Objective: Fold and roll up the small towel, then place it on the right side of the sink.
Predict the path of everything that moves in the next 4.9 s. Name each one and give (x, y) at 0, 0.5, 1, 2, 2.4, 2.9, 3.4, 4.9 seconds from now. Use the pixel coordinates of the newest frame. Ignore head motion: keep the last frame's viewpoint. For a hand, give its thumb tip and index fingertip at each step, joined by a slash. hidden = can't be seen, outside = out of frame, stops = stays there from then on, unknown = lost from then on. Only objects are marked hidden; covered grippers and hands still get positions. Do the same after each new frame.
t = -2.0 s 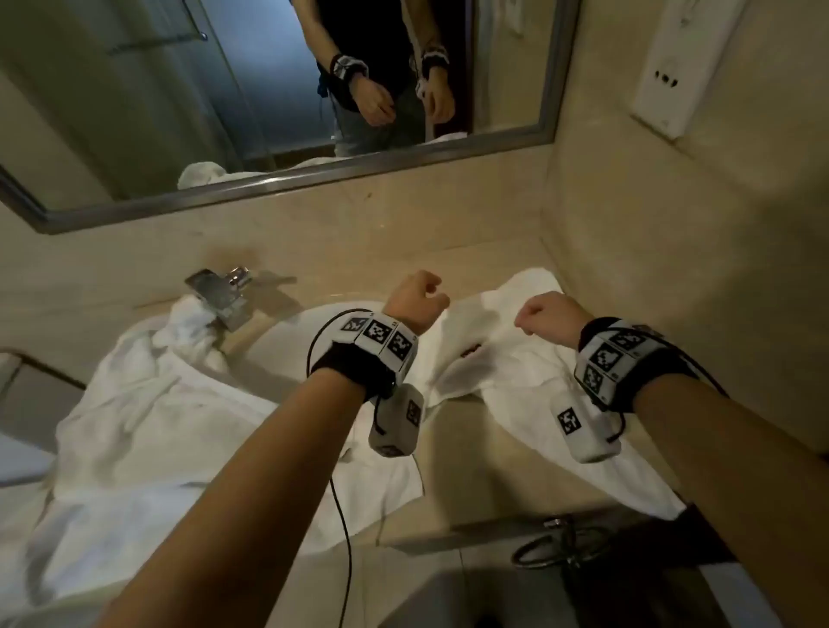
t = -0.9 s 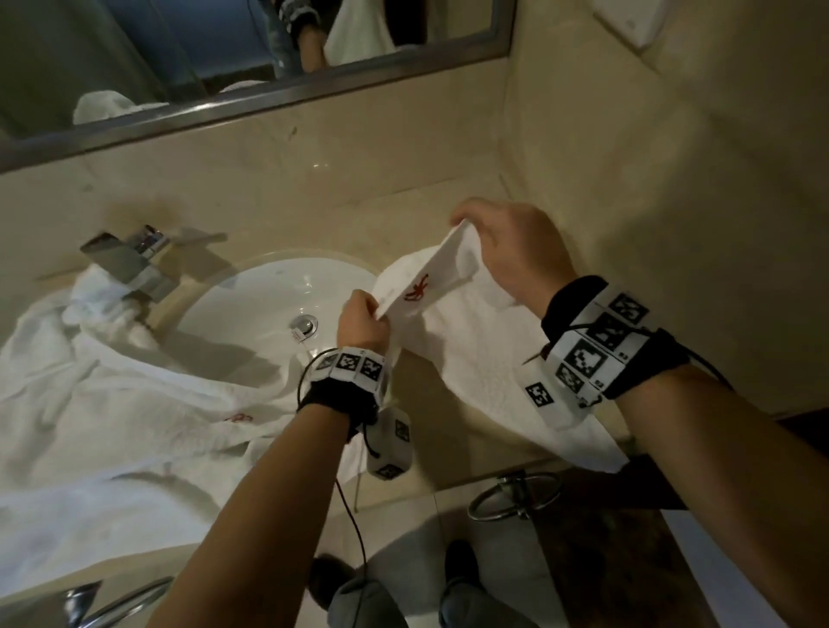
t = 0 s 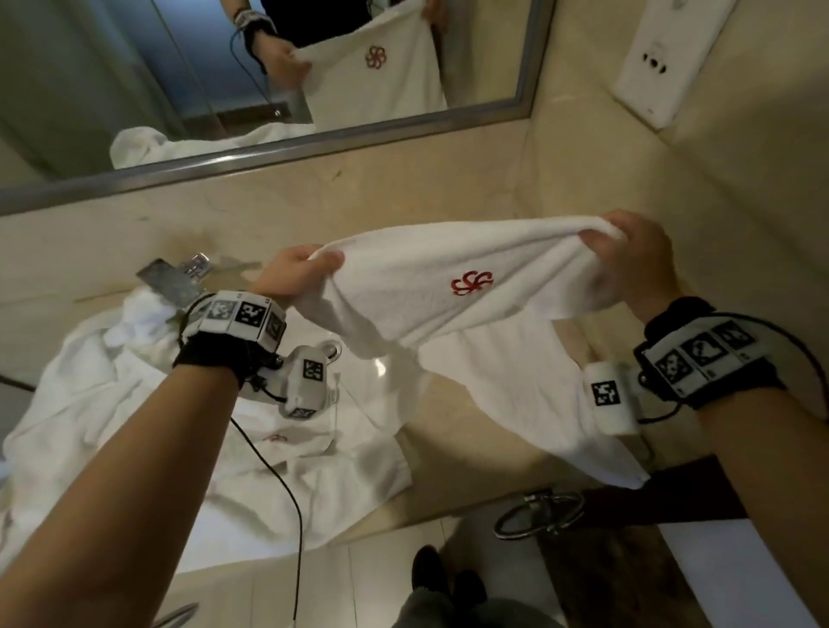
small white towel with red flower logo: (486, 308) (469, 320) (469, 310) (476, 324) (479, 331) (476, 329) (518, 328) (542, 326)
left hand: (349, 256)/(346, 268) (326, 238)/(339, 231) (357, 222)/(357, 228) (417, 376)/(407, 378) (449, 390)/(451, 399) (468, 411)/(469, 415) (463, 351)/(466, 353) (464, 343)/(467, 342)
right hand: (582, 228)/(585, 244) (583, 198)/(589, 220) (528, 185)/(530, 183) (526, 419)/(560, 394) (554, 418)/(561, 430) (526, 417)/(530, 417) (611, 326)/(597, 316) (619, 276)/(590, 271)

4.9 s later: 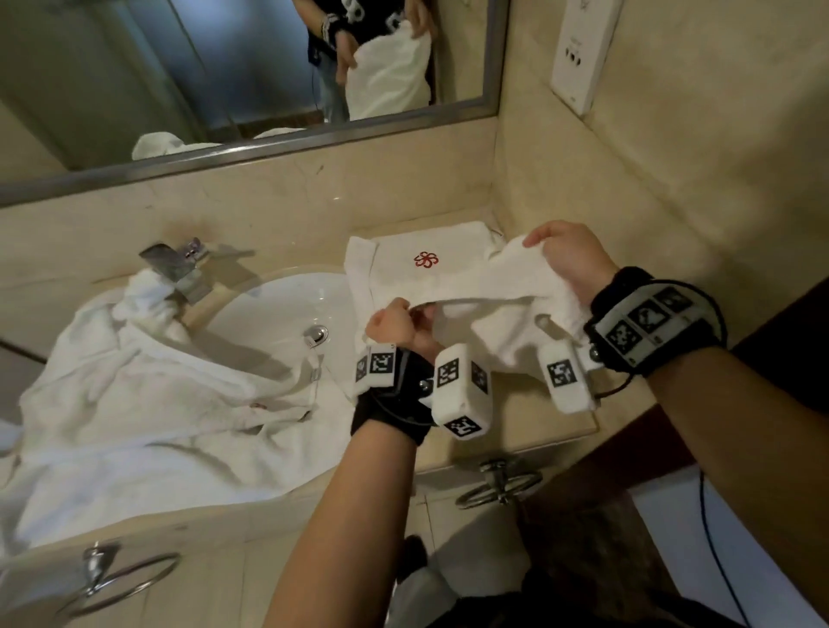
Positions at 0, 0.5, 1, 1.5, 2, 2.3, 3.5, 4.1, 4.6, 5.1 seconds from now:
small white towel with red flower logo: (473, 291) (444, 315) (454, 322) (466, 348) (448, 360) (443, 373) (438, 389) (447, 376) (468, 359) (510, 349)
left hand: (411, 311)/(409, 307) (415, 265)/(391, 240) (412, 309)/(429, 303) (414, 425)/(430, 443) (373, 440)/(367, 448) (298, 414)/(297, 414) (490, 476)/(495, 480) (386, 381)/(393, 402) (408, 318)/(407, 310) (506, 325)/(511, 321)
right hand: (548, 249)/(520, 244) (460, 293)/(454, 285) (474, 311)/(470, 318) (473, 444)/(444, 424) (536, 437)/(503, 412) (591, 356)/(564, 332) (436, 425)/(438, 447) (462, 446)/(433, 430) (535, 420)/(531, 423) (539, 381)/(549, 378)

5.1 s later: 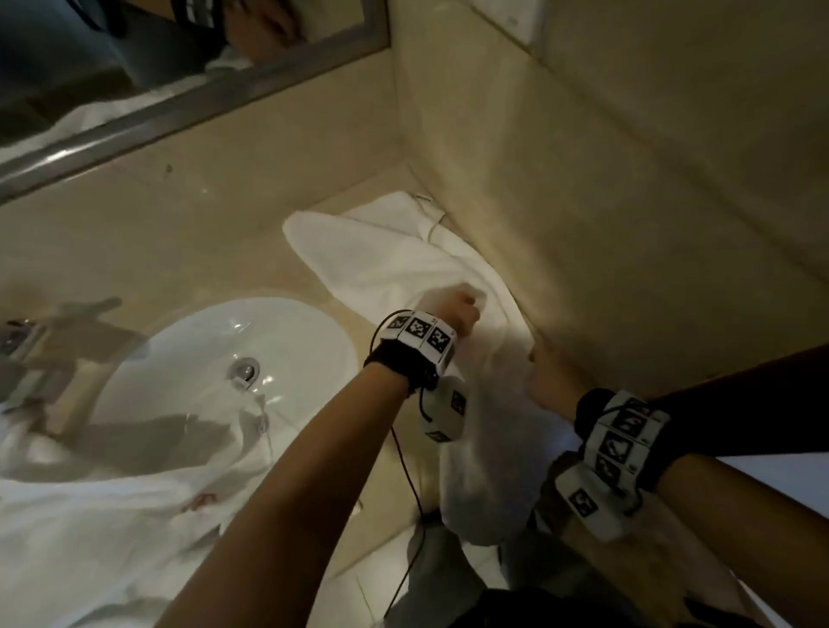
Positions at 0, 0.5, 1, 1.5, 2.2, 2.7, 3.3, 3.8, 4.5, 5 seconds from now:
small white towel with red flower logo: (482, 343) (433, 316) (426, 322) (416, 349) (408, 372) (399, 379) (383, 375) (365, 379) (378, 384) (383, 374)
left hand: (472, 317)/(473, 307) (371, 293)/(357, 247) (339, 277)/(317, 249) (321, 269)/(285, 258) (293, 307)/(272, 289) (310, 330)/(298, 323) (293, 320)/(310, 314) (269, 312)/(271, 296) (270, 320)/(278, 301) (317, 310)/(318, 308)
right hand: (525, 374)/(532, 364) (445, 281)/(454, 257) (426, 299)/(422, 283) (439, 341)/(422, 347) (406, 314)/(397, 296) (404, 310)/(406, 278) (386, 310)/(382, 283) (277, 326)/(274, 330) (337, 250)/(339, 255) (364, 235)/(350, 242)

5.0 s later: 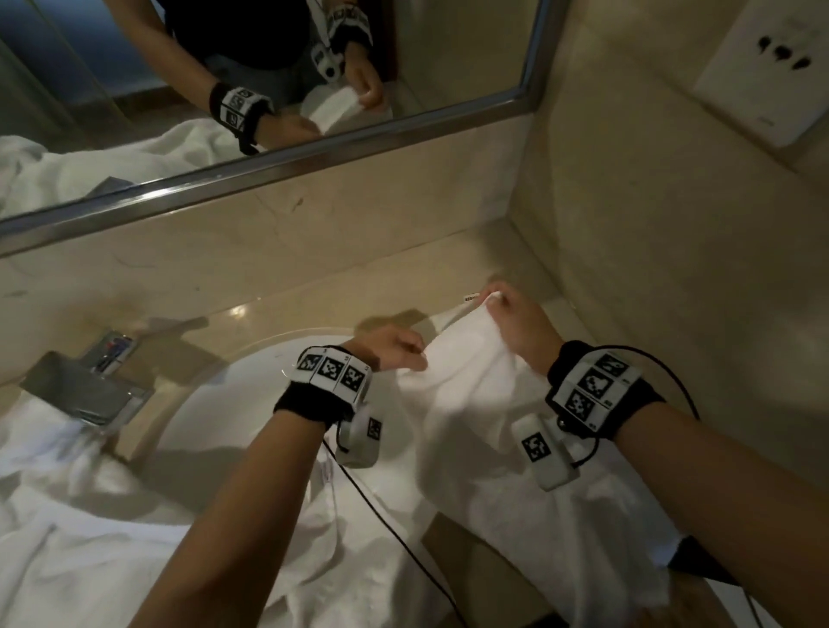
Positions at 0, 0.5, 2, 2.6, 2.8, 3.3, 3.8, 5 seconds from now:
small white towel with red flower logo: (499, 453) (515, 444) (525, 440) (553, 440) (555, 440) (524, 372) (503, 366) (498, 371)
left hand: (426, 367)/(424, 364) (462, 358)/(462, 351) (418, 321)/(399, 328) (392, 280)/(389, 264) (390, 276)/(385, 260) (387, 189)/(387, 174) (388, 250)/(394, 232) (410, 306)/(403, 308)
right hand: (493, 297)/(480, 303) (510, 283)/(502, 293) (539, 286)/(530, 284) (595, 219)/(580, 204) (589, 204)/(568, 197) (549, 140)/(540, 141) (498, 229)/(500, 225) (478, 316)/(485, 304)

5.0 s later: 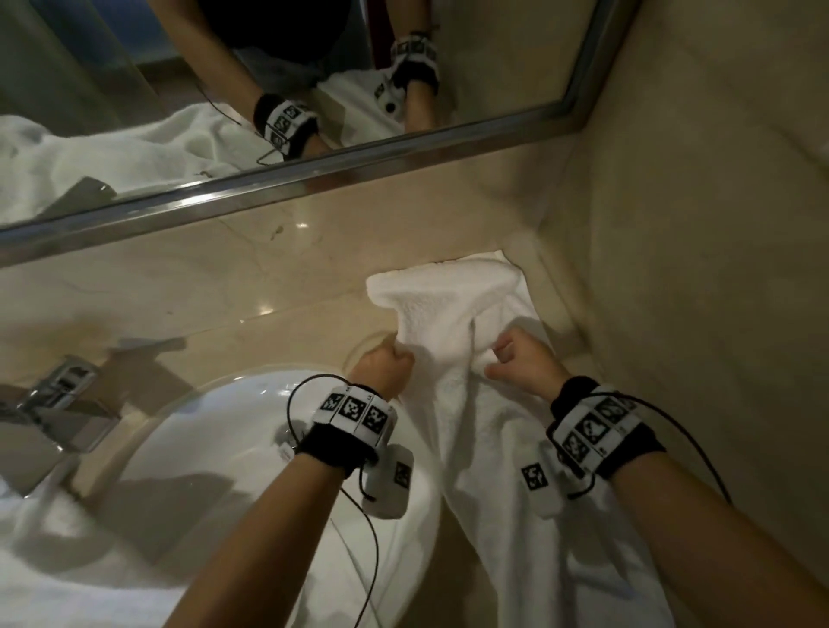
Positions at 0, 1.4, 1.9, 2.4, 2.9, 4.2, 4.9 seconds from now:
small white towel with red flower logo: (499, 440) (514, 467) (518, 472) (493, 479) (469, 480) (465, 482) (470, 493)
left hand: (406, 350)/(399, 346) (452, 510)/(432, 487) (526, 598)/outside (417, 617)/(422, 599) outside outside outside
right hand: (482, 370)/(493, 357) (600, 545)/(600, 525) (612, 610)/(612, 602) (669, 623)/(651, 609) outside outside outside

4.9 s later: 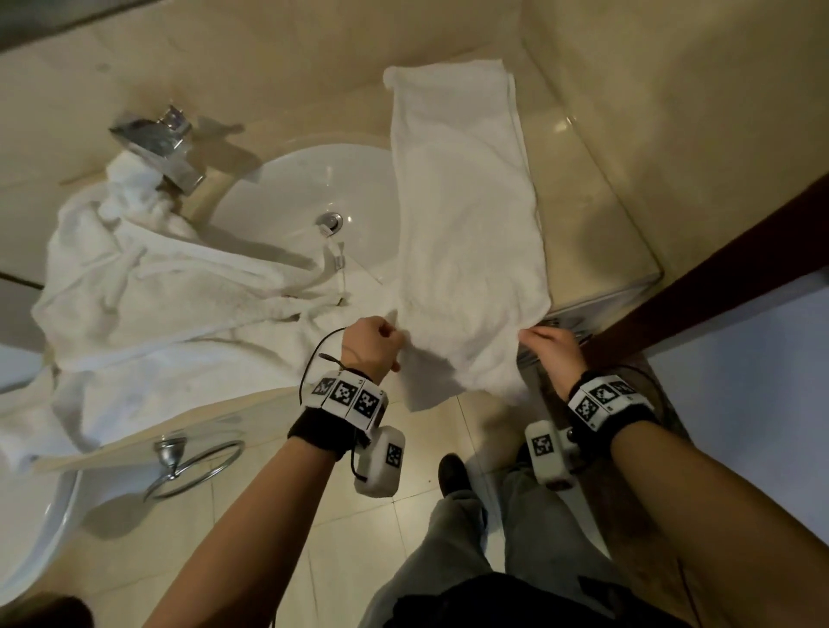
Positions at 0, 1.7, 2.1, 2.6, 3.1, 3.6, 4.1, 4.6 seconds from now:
left hand: (399, 330)/(398, 340) (410, 308)/(397, 295) (410, 198)/(401, 190) (396, 94)/(387, 104) (397, 81)/(397, 71) (395, 77)/(408, 68) (404, 55)/(400, 60) (408, 60)/(408, 65)
right hand: (520, 334)/(513, 333) (560, 299)/(566, 280) (533, 183)/(537, 173) (499, 76)/(514, 86) (492, 71)/(496, 70) (494, 88)/(490, 87) (507, 51)/(506, 57) (501, 72)/(506, 68)

